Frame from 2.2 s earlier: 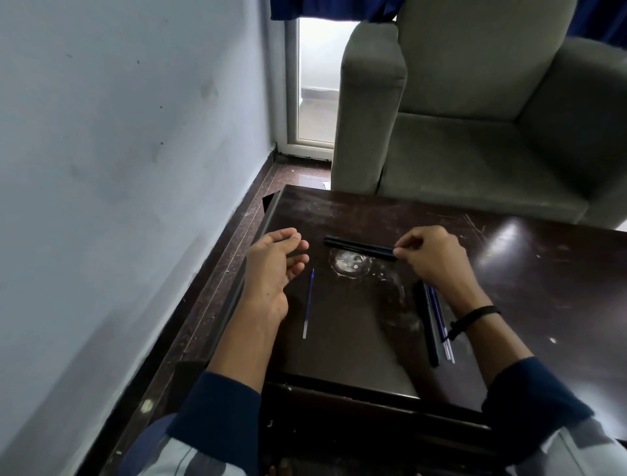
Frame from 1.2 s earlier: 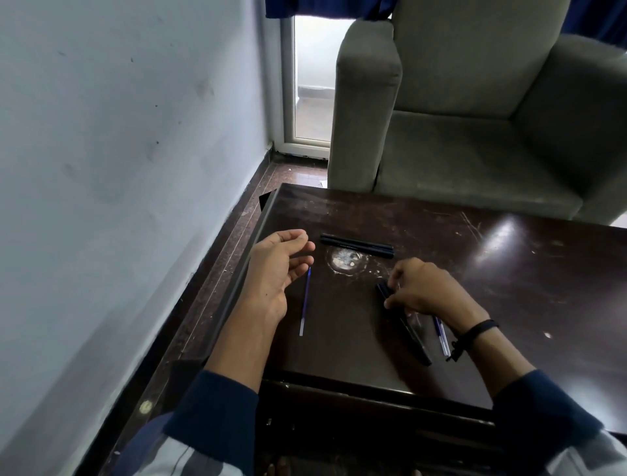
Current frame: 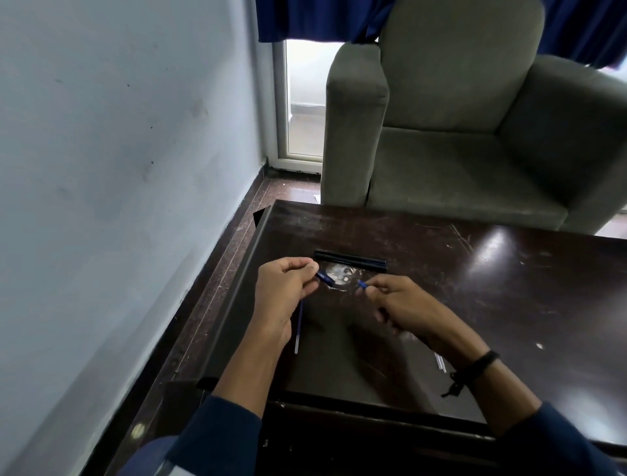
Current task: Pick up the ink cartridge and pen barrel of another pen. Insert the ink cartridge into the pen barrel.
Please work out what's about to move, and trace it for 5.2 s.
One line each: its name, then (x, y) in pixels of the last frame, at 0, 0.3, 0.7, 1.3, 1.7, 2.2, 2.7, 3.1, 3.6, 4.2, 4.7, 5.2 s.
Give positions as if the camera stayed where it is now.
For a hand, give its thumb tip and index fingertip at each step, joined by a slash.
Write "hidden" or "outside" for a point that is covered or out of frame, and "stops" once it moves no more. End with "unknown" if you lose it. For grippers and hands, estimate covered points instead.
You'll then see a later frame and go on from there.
black pen barrel: (390, 317) (386, 307) (370, 269) (314, 264) (307, 264) (307, 265) (307, 265) (307, 266) (307, 266) (308, 266) (307, 265) (298, 265)
black pen cap: (324, 279) (355, 336) (363, 335) stops
black pen grip section with blue tip: (365, 286) (392, 263) (406, 261) (345, 280) (350, 280) (343, 279) (341, 280) (343, 281) (340, 280) (350, 283) (351, 283) (363, 276)
left hand: (314, 268)/(316, 262) (359, 319)/(355, 314) (341, 263)/(358, 286) (329, 265)/(334, 264) (322, 262)/(327, 264) (320, 263)/(325, 264) (322, 266)/(325, 264) (322, 266)/(326, 265) (321, 266)/(326, 264) (322, 266)/(327, 265) (324, 266)/(328, 264) (313, 261)/(317, 265)
right hand: (370, 286)/(358, 295) (387, 265)/(379, 268) (399, 258)/(398, 260) (349, 284)/(347, 283) (335, 280)/(337, 271) (343, 273)/(342, 277) (344, 277)/(340, 277) (348, 271)/(342, 281) (342, 279)/(341, 276) (335, 284)/(341, 273) (339, 284)/(340, 273) (348, 279)/(348, 274)

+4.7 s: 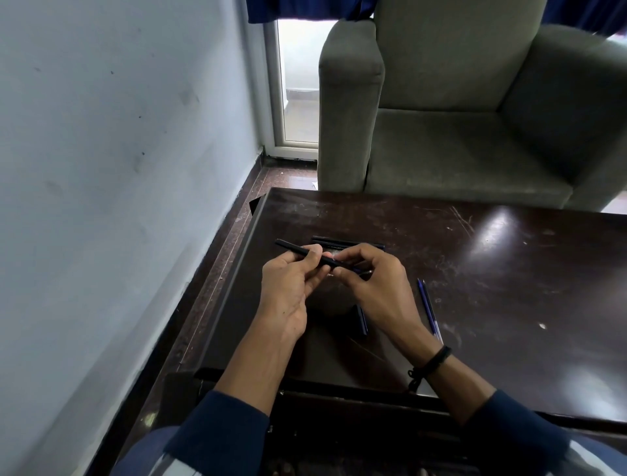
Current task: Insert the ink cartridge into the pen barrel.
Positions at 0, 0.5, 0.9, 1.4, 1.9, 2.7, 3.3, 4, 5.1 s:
black pen barrel: (301, 251) (292, 252) (275, 249) (277, 245) (280, 243) (275, 239) (274, 238) (287, 241) (300, 250)
black pen grip section with blue tip: (348, 268) (359, 261) (372, 250) (368, 282) hidden hidden (370, 301) stops
blue ink cartridge: hidden (330, 258) (326, 250) (318, 233) (316, 236) (311, 235) (311, 235) (326, 242) (338, 255)
left hand: (319, 252)/(323, 250) (308, 247)/(312, 251) (292, 244)/(294, 245) (287, 235)/(292, 235) (290, 232)/(295, 233) (284, 230)/(289, 230) (286, 229)/(292, 230) (299, 233)/(305, 235) (312, 242)/(320, 245)
right hand: (335, 269)/(335, 258) (343, 264)/(343, 259) (362, 253)/(363, 243) (371, 284)/(363, 282) (373, 294)/(364, 290) (309, 320)/(291, 310) (417, 284)/(414, 280) (449, 293)/(449, 288) (371, 280)/(374, 281)

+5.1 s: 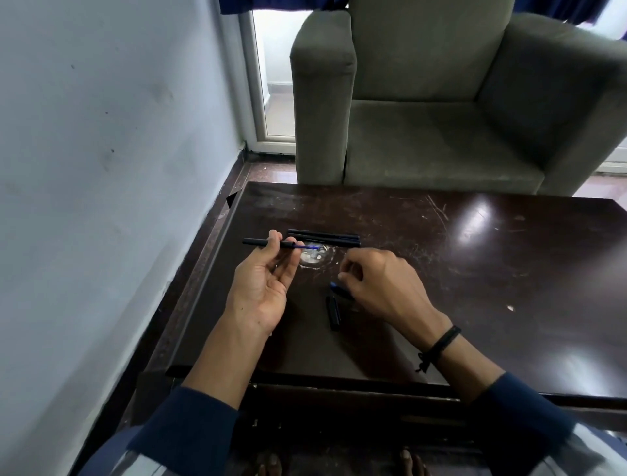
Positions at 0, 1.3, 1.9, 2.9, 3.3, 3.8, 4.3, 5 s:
black pen barrel: (268, 242) (279, 251) (258, 247) (262, 249) (264, 248) (271, 251) (279, 255) (282, 254)
black pen grip section with blue tip: (341, 291) (341, 291) (341, 291) (344, 256) (340, 256) (330, 259) (330, 259) (325, 261)
blue ink cartridge: (307, 246) (317, 258) (304, 246) (310, 253) (311, 255) (308, 257) hidden hidden
left hand: (281, 234)/(288, 238) (311, 252)/(315, 247) (289, 241)/(294, 240) (292, 246)/(297, 244) (293, 248)/(298, 245) (302, 252)/(307, 250) (311, 255)/(316, 252) (312, 254)/(319, 252)
right hand: (342, 271)/(345, 271) (330, 261)/(325, 256) (341, 254)/(344, 253) (345, 262)/(338, 252) (342, 262)/(334, 251) (331, 263)/(326, 254) (331, 263)/(328, 257) (328, 252)/(324, 250)

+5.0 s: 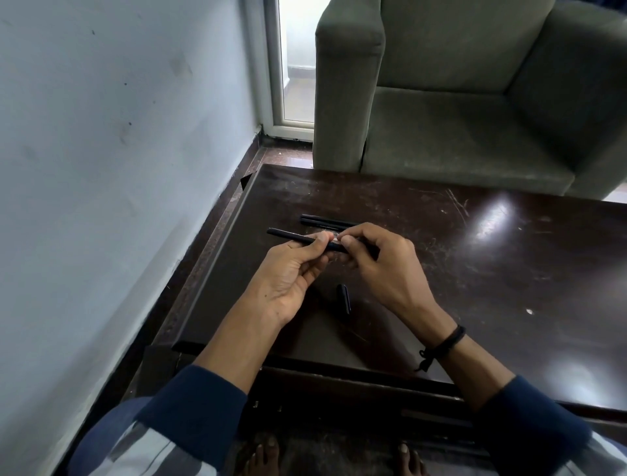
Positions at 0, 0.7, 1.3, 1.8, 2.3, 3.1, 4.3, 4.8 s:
black pen barrel: (296, 238) (299, 240) (300, 241) (298, 237) (293, 236) (295, 237) (297, 235) (256, 221)
black pen grip section with blue tip: (340, 247) (349, 252) (351, 253) (349, 248) (343, 246) (345, 247) (339, 253) (302, 227)
left hand: (327, 239)/(334, 237) (331, 242)/(336, 241) (333, 243)/(339, 242) (328, 241)/(334, 237) (323, 239)/(329, 236) (325, 239)/(331, 236) (329, 245)/(334, 242) (285, 219)/(282, 214)
right hand: (344, 239)/(339, 236) (334, 251)/(339, 248) (334, 249)/(338, 251) (338, 241)/(343, 250) (333, 248)/(340, 243) (338, 241)/(341, 251) (339, 249)/(343, 262) (331, 282)/(340, 276)

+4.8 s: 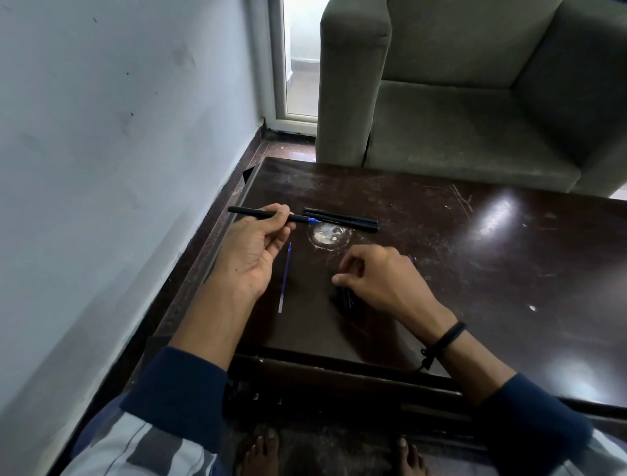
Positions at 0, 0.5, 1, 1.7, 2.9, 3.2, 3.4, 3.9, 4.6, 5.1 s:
black pen barrel: (259, 213) (266, 215) (269, 215) (278, 217) stops
black pen cap: (346, 296) (343, 284) (350, 272) (346, 279) (341, 280) (343, 280) (342, 280) stops
black pen grip section with blue tip: (306, 219) (312, 224) (314, 226) (324, 232) (328, 238) (328, 238) (328, 239) (329, 239) (327, 234) (327, 234)
left hand: (288, 212)/(285, 206) (296, 215)/(293, 210) (299, 217)/(295, 212) (307, 219)/(304, 215) (312, 222)/(309, 219) (312, 223)/(310, 219) (313, 224)/(310, 219) (313, 223)/(310, 220) (312, 220)/(309, 217) (310, 219)/(308, 217)
right hand: (333, 275)/(343, 270) (341, 285)/(339, 276) (345, 272)/(345, 263) (339, 282)/(341, 269) (332, 280)/(326, 265) (336, 282)/(325, 266) (338, 284)/(328, 268) (341, 287)/(329, 272) (338, 285)/(326, 272) (337, 286)/(324, 274)

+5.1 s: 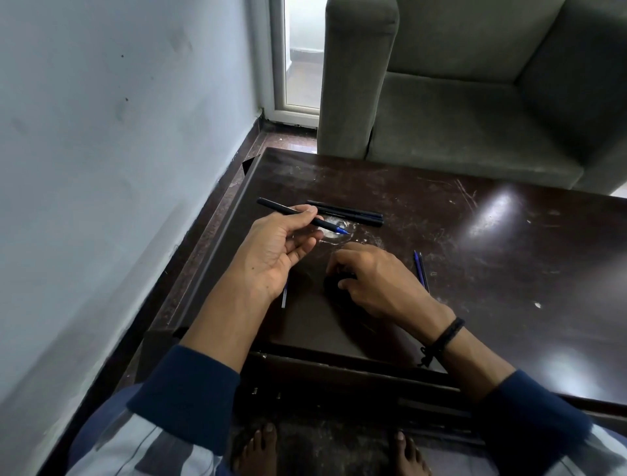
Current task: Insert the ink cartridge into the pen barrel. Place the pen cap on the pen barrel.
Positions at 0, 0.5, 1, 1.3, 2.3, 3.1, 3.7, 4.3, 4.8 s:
black pen barrel: (287, 210) (285, 210) (284, 211) (282, 210) (269, 206) (270, 206) (283, 211) (295, 222) (318, 226)
black pen cap: (344, 278) (345, 276) (350, 277) (349, 282) (360, 277) (366, 225) (346, 226) (356, 230) (363, 226)
black pen grip section with blue tip: (333, 228) (331, 226) (330, 226) (329, 223) (316, 215) (317, 217) hidden hidden hidden
left hand: (316, 213)/(314, 210) (314, 214)/(312, 209) (314, 215)/(312, 210) (311, 213)/(310, 208) (298, 208)/(297, 203) (300, 208)/(299, 204) (313, 214)/(312, 210) (326, 224)/(324, 218) (275, 208)/(273, 201)
right hand: (341, 281)/(328, 269) (341, 280)/(333, 275) (344, 283)/(337, 276) (346, 284)/(340, 276) (367, 271)/(373, 260) (368, 232)/(362, 204) (346, 237)/(354, 224) (343, 238)/(350, 227) (359, 225)/(357, 221)

